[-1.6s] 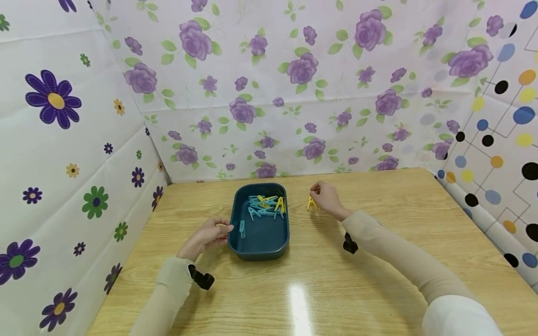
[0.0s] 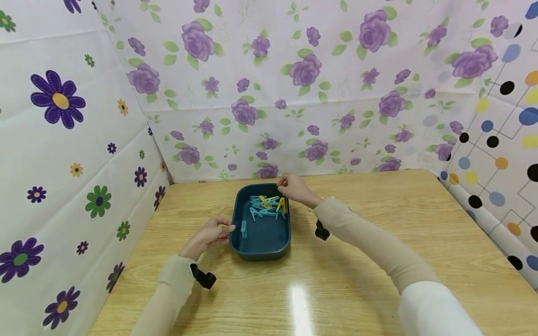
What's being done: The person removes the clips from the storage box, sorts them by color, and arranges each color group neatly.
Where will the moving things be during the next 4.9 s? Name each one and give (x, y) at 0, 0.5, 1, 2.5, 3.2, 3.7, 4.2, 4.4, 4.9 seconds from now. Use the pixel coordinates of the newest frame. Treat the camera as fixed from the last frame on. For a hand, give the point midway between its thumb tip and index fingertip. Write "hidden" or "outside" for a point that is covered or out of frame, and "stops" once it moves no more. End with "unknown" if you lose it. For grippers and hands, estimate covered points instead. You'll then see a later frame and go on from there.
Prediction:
right hand: (275, 187) (268, 186) (260, 184) (256, 198) (259, 206) (259, 206) (259, 204) (262, 202) (273, 202)

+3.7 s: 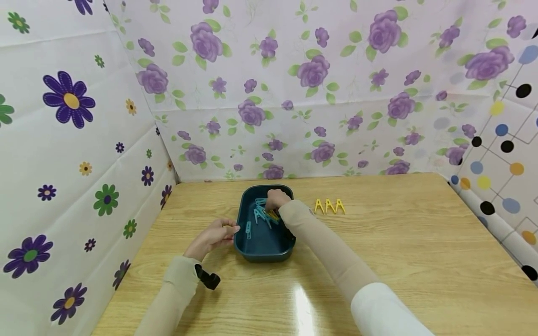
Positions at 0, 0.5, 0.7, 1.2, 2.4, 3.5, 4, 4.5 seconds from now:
yellow clothes clip: hidden hidden hidden (272, 203) (282, 194) (302, 192) (320, 192) (333, 195)
right hand: (264, 207) (264, 206) (267, 203) (278, 203) (283, 195) (302, 196) (318, 195) (331, 199)

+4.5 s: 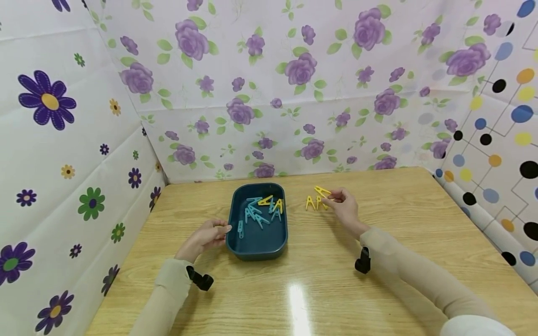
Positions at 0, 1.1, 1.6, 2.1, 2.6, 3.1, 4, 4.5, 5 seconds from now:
yellow clothes clip: (323, 191) (344, 199) (339, 200) stops
right hand: (321, 195) (341, 203) (337, 208) (337, 207) (339, 204) (338, 192) (311, 183) (297, 184) (283, 189)

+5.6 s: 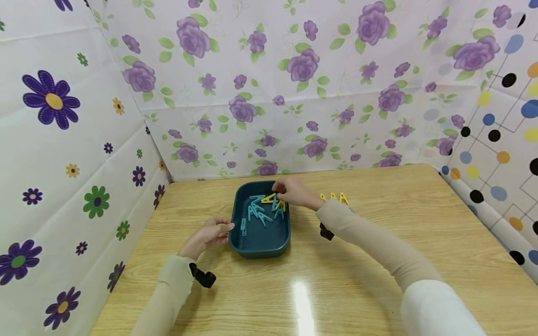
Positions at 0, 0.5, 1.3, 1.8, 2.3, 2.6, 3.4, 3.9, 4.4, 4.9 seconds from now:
yellow clothes clip: (282, 204) (279, 205) (275, 206) (272, 210) (269, 206) (267, 204) (277, 199) (283, 200) (299, 196) (308, 197)
right hand: (272, 193) (271, 205) (269, 201) (268, 202) (265, 211) (263, 208) (279, 201) (285, 203) (299, 200) (309, 202)

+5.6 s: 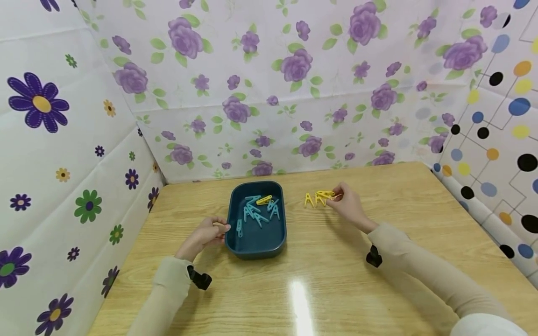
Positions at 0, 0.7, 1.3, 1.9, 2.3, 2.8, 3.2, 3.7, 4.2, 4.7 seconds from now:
yellow clothes clip: (325, 194) (341, 190) (348, 195) stops
right hand: (325, 196) (338, 195) (344, 197) (345, 198) (346, 199) (348, 198) (349, 197) (348, 197) (349, 197) (346, 191)

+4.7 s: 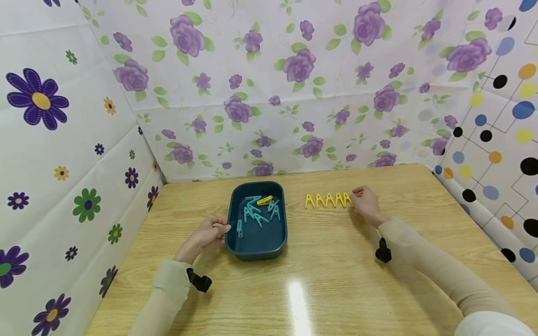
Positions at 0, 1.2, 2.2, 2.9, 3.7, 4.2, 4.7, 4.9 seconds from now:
right hand: (347, 192) (326, 191) (307, 193) (294, 192) (281, 192) (275, 188) (269, 189) (266, 189)

